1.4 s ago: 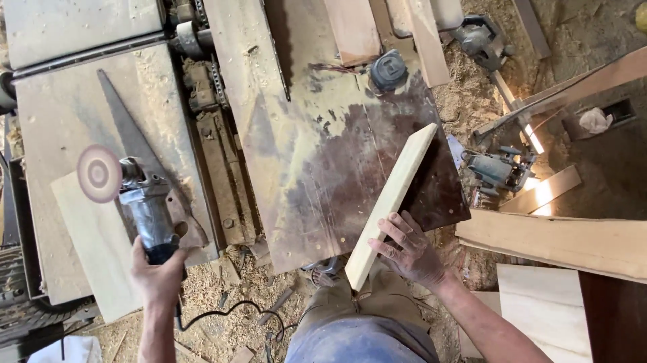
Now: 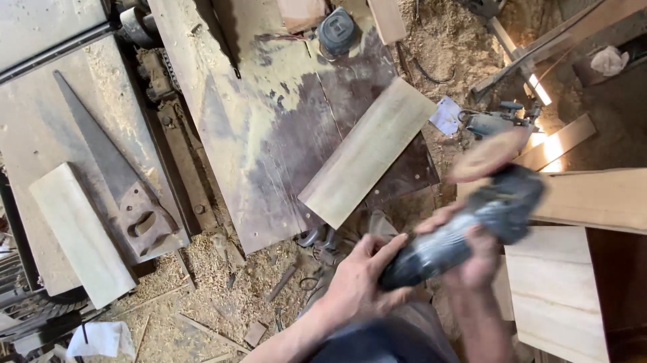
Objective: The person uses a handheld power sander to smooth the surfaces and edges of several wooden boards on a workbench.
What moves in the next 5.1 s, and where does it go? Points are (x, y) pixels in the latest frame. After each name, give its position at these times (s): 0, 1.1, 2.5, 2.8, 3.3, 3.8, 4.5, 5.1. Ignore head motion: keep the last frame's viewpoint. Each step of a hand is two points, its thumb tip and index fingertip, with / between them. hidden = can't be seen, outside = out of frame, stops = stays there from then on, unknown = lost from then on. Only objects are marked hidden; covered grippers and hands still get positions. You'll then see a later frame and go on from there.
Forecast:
angle grinder with sanding disc: (470, 230) (609, 160) (547, 6) outside (549, 91) (548, 180) (558, 17) (568, 202)
short pale wooden board: (368, 152) (471, 88) (452, 71) (452, 68) (458, 73) (460, 80) (446, 85) (451, 94)
left hand: (413, 290)/(405, 236) (447, 141)/(414, 123) (448, 134)/(423, 117) (449, 131)/(423, 115) (444, 134)/(426, 112) (441, 137)/(426, 114) (437, 143)/(420, 119) (466, 156)/(416, 114)
right hand: (470, 231)/(455, 208) (531, 194)/(513, 206) (484, 90)/(465, 98) (480, 76)/(465, 86) (485, 149)/(477, 157) (492, 214)/(484, 221) (481, 80)/(465, 90) (537, 224)/(522, 228)

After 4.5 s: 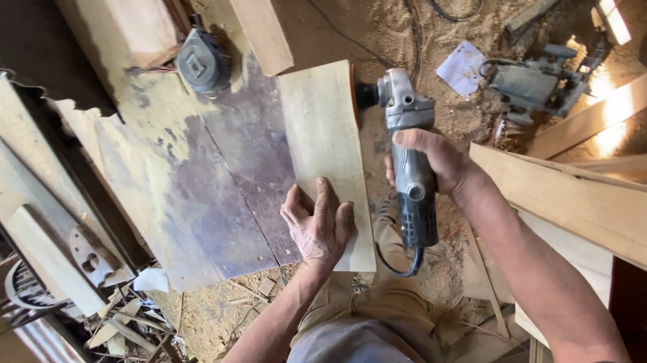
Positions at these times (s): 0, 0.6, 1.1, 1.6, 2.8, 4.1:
angle grinder with sanding disc: (409, 151) (448, 359) outside outside outside outside
short pale wooden board: (327, 164) (298, 213) (154, 346) (154, 346) (247, 239) outside
left hand: (349, 206)/(323, 180) (380, 229)/(311, 181) outside outside (45, 272)/(24, 260) outside
right hand: (393, 139)/(385, 139) (479, 298)/(467, 291) outside/(422, 352) unknown

